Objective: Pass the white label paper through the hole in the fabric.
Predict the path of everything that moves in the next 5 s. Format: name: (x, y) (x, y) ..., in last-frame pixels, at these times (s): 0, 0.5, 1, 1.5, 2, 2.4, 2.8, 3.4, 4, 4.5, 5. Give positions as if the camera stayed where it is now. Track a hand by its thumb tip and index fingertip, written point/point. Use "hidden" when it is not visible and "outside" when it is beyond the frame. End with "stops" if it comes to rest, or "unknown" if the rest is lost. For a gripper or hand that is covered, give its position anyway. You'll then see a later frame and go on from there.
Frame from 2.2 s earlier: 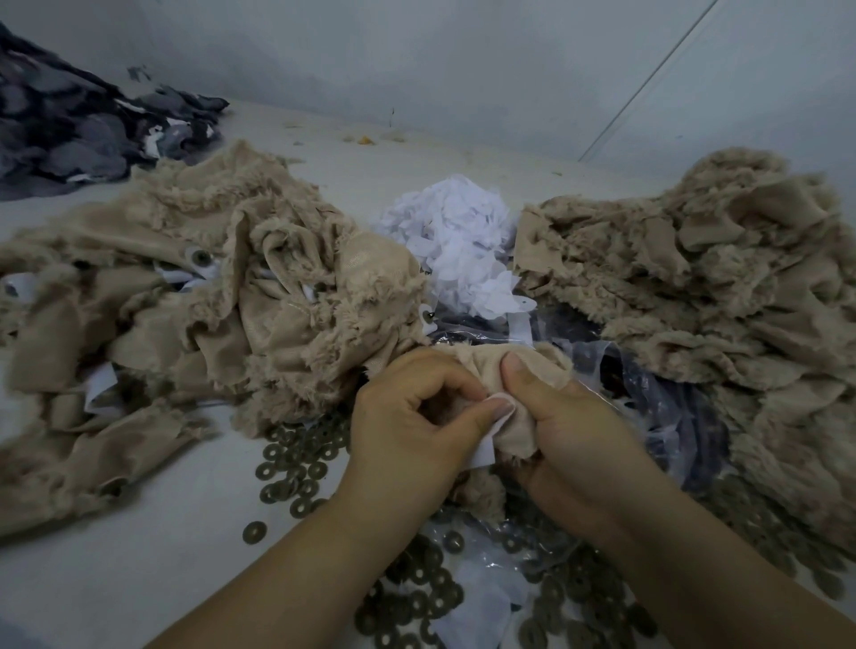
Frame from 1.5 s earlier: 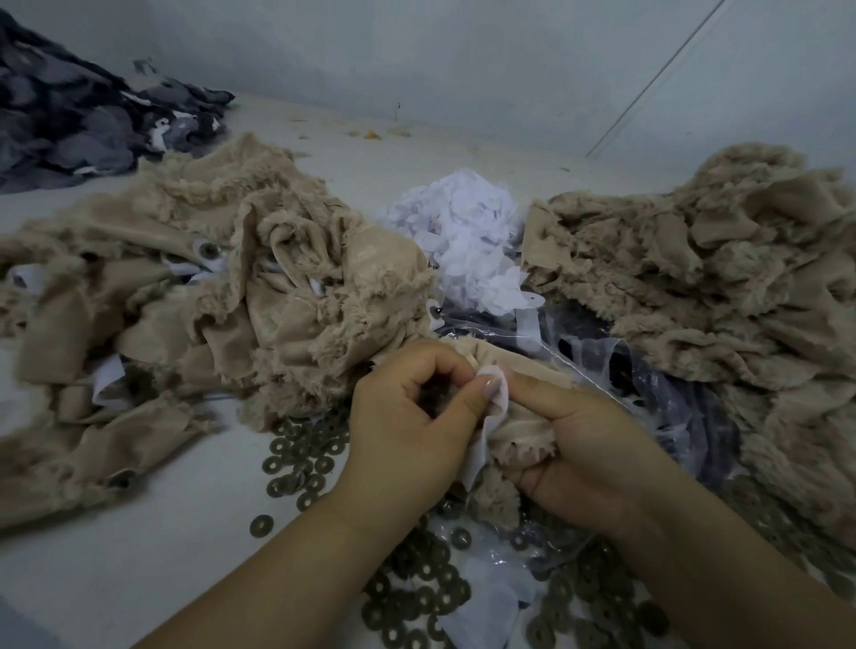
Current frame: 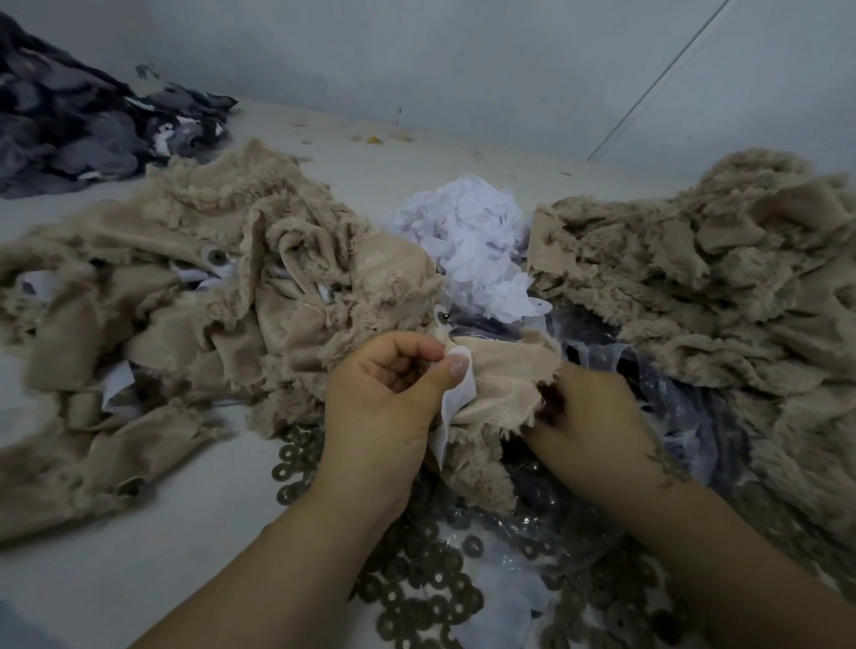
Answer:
tan furry fabric piece: (495, 401) (511, 401) (510, 404) (515, 406) (517, 407) (517, 408) (523, 428) stops
white label paper strip: (456, 395) (475, 408) (475, 408) (481, 414) (482, 412) (482, 422) (502, 415) (499, 428) (507, 414) (510, 418) (497, 413)
left hand: (464, 357)/(458, 353) (489, 375)/(479, 369) (487, 373)/(478, 372) (496, 374)/(483, 377) (495, 374)/(482, 375) (489, 377)/(495, 366) (493, 375)/(503, 362) (491, 381)/(498, 368) (499, 387)/(508, 366) (504, 401)/(494, 395) (495, 382)/(486, 393)
right hand: (510, 410)/(499, 389) (508, 418)/(485, 391) (500, 415)/(482, 369) (498, 394)/(498, 391) (498, 394)/(495, 358) (534, 370)/(498, 369) (514, 371)/(486, 374) (513, 376)/(492, 377) (509, 377)/(492, 375) (504, 378)/(490, 375) (504, 378)/(490, 385)

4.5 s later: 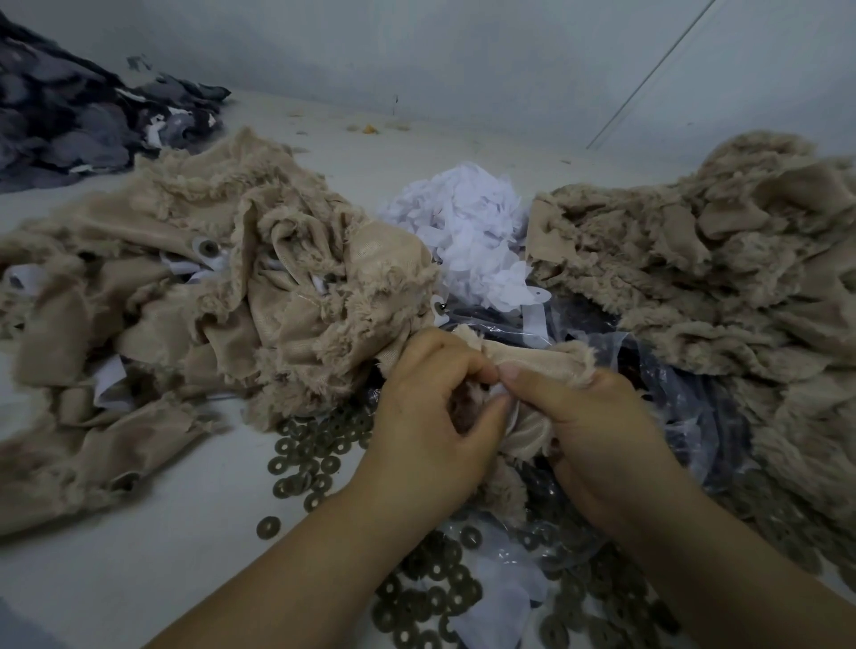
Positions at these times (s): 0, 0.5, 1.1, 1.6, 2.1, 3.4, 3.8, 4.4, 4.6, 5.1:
tan furry fabric piece: (526, 422) (519, 423) (517, 418) (514, 423) (517, 424) (491, 438) (490, 437) (503, 428) (504, 429) (513, 429)
white label paper strip: (508, 408) (495, 403) (492, 399) (490, 410) (490, 416) (471, 433) (470, 433) (476, 436) (477, 435) (490, 429)
left hand: (502, 391)/(492, 385) (493, 371)/(484, 382) (489, 370)/(484, 377) (486, 371)/(487, 354) (476, 374)/(493, 367) (354, 427)/(360, 433) (363, 428)/(352, 445) (471, 376)/(478, 392) (465, 375)/(469, 397) (474, 383)/(481, 379)
right hand: (502, 368)/(488, 365) (502, 368)/(488, 375) (506, 360)/(484, 363) (500, 376)/(485, 366) (502, 374)/(491, 374) (484, 383)/(486, 370) (480, 383)/(483, 373) (477, 386)/(478, 371) (476, 385)/(477, 372) (487, 379)/(479, 376)

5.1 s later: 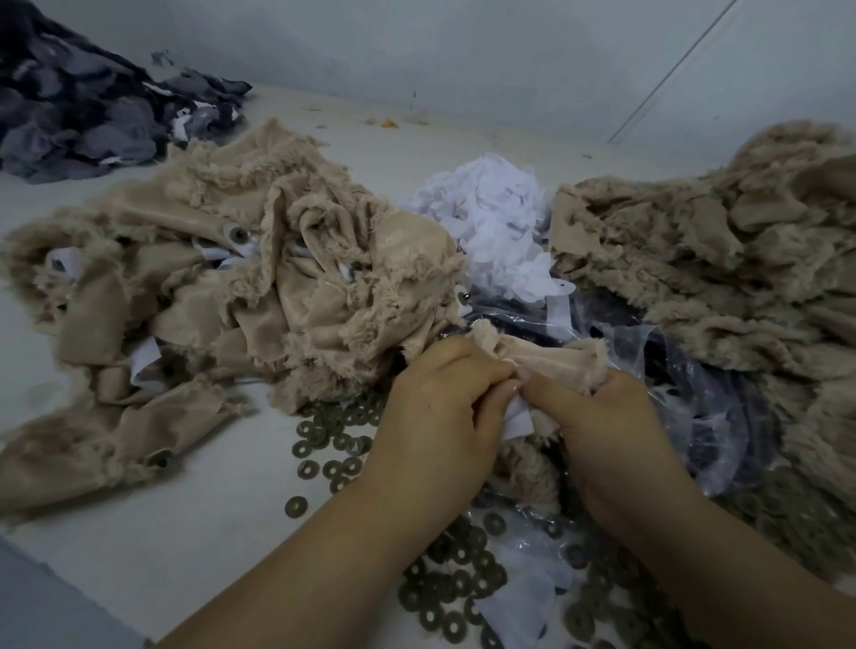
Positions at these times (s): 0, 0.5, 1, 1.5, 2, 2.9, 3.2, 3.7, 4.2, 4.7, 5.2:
tan furry fabric piece: (539, 418) (537, 417) (539, 424) (529, 375) (516, 357) (508, 411) (517, 404) (523, 375) (536, 376) (515, 371) (504, 385)
white label paper strip: (516, 418) (518, 418) (520, 424) (527, 351) (529, 335) (546, 357) (546, 349) (547, 314) (544, 314) (536, 322) (536, 334)
olive plastic washer: hidden hidden hidden hidden hidden (500, 377) (513, 368) (504, 358) (496, 347) (488, 338) (503, 336)
left hand: (500, 371)/(507, 368) (499, 378)/(495, 391) (514, 375)/(510, 375) (505, 363)/(500, 341) (490, 315)/(515, 316) (502, 313)/(519, 318) (515, 321)/(526, 328) (516, 314)/(514, 340) (516, 308)/(516, 365) (482, 280)/(469, 319) (517, 284)/(495, 299)
right hand: (513, 367)/(505, 365) (526, 361)/(504, 364) (528, 355)/(503, 363) (555, 333)/(532, 324) (565, 323)/(551, 302) (570, 326)/(542, 303) (554, 332)/(526, 316) (569, 325)/(554, 308) (575, 319)/(546, 307) (569, 337)/(563, 306) (533, 342)/(517, 322)

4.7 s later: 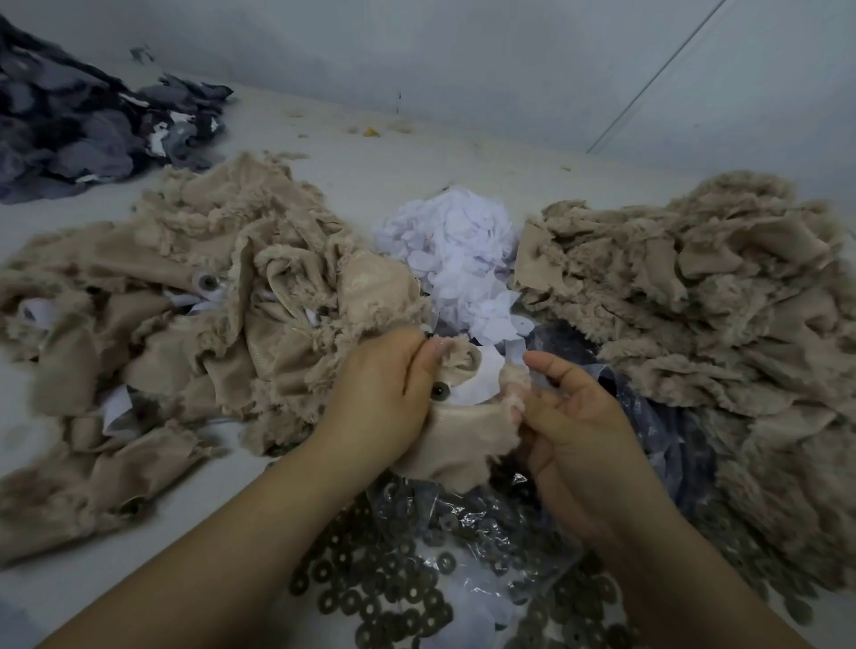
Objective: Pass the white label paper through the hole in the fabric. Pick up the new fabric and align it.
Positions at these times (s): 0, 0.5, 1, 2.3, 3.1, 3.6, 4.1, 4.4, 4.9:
tan furry fabric piece: (463, 426) (449, 444) (386, 328) (340, 336) stops
white label paper strip: (481, 381) (477, 398) (387, 273) (379, 280) stops
olive plastic washer: (440, 391) (451, 394) hidden (350, 299) stops
tan furry fabric piece: hidden hidden hidden hidden (528, 386) (523, 388) (519, 385) (512, 387) (548, 398)
left hand: (437, 334)/(421, 377) (464, 347)/(444, 358) (360, 301)/(362, 286) (553, 367)/(596, 350) (553, 348)/(501, 316) (527, 363)/(486, 336) (461, 340)/(465, 325) (462, 339)/(453, 306) (504, 367)/(519, 353)
right hand: (513, 394)/(514, 356) (478, 401)/(467, 376) (490, 391)/(485, 377) (556, 350)/(542, 351) (542, 360)/(536, 358) (566, 342)/(559, 357) (586, 337)/(587, 371) (533, 356)/(529, 384) (556, 343)/(528, 358)

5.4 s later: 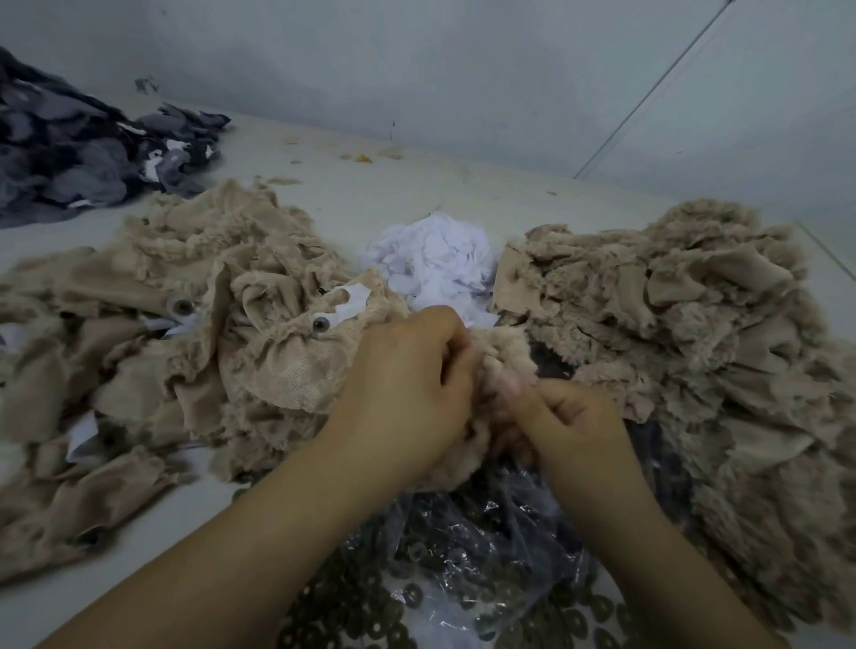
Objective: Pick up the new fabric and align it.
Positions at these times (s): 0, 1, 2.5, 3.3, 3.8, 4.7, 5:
tan furry fabric piece: (487, 401) (513, 453) (494, 451) (501, 444) stops
left hand: (472, 343)/(465, 363) (491, 414)/(484, 441) (478, 383)/(478, 415) (473, 378)/(472, 412) (465, 376)/(469, 407) (471, 383)/(473, 415) (469, 383)/(471, 413)
right hand: (495, 373)/(489, 423) (520, 372)/(486, 398) (484, 395)/(453, 398) (573, 422)/(568, 425) (554, 429)/(556, 398) (540, 419)/(551, 427) (558, 407)/(552, 415)

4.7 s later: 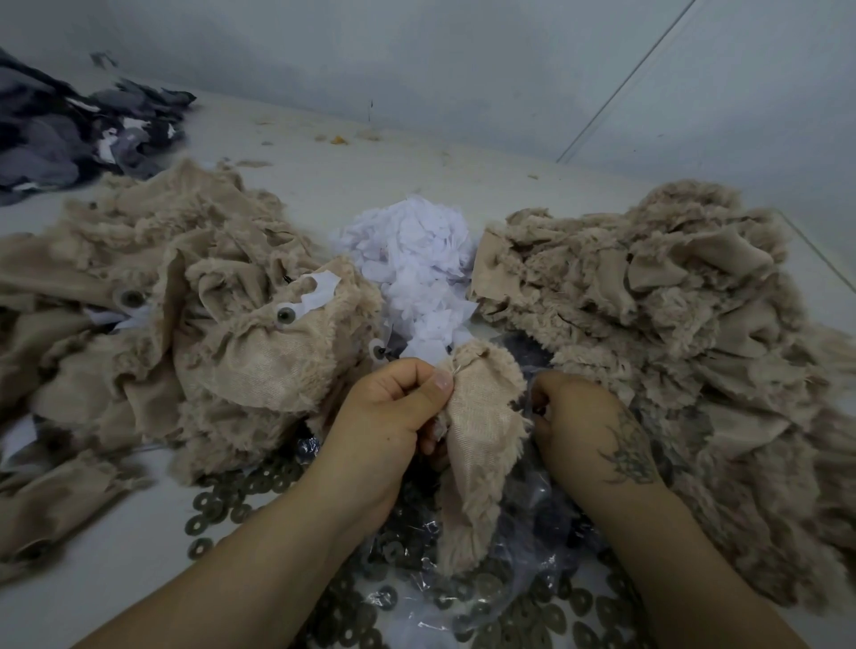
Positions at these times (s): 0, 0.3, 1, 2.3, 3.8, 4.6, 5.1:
tan furry fabric piece: (477, 442) (477, 441) (489, 440) (490, 458) (477, 434) stops
left hand: (446, 376)/(448, 410) (444, 375)/(446, 407) (467, 393)/(460, 409) (453, 388)/(450, 411) (449, 363)/(433, 407) (471, 396)/(452, 410) (461, 395)/(465, 371)
right hand: (520, 410)/(531, 419) (538, 397)/(532, 406) (469, 399)/(466, 386) (474, 382)/(479, 412) (485, 384)/(464, 371) (479, 385)/(464, 377) (464, 401)/(454, 380)

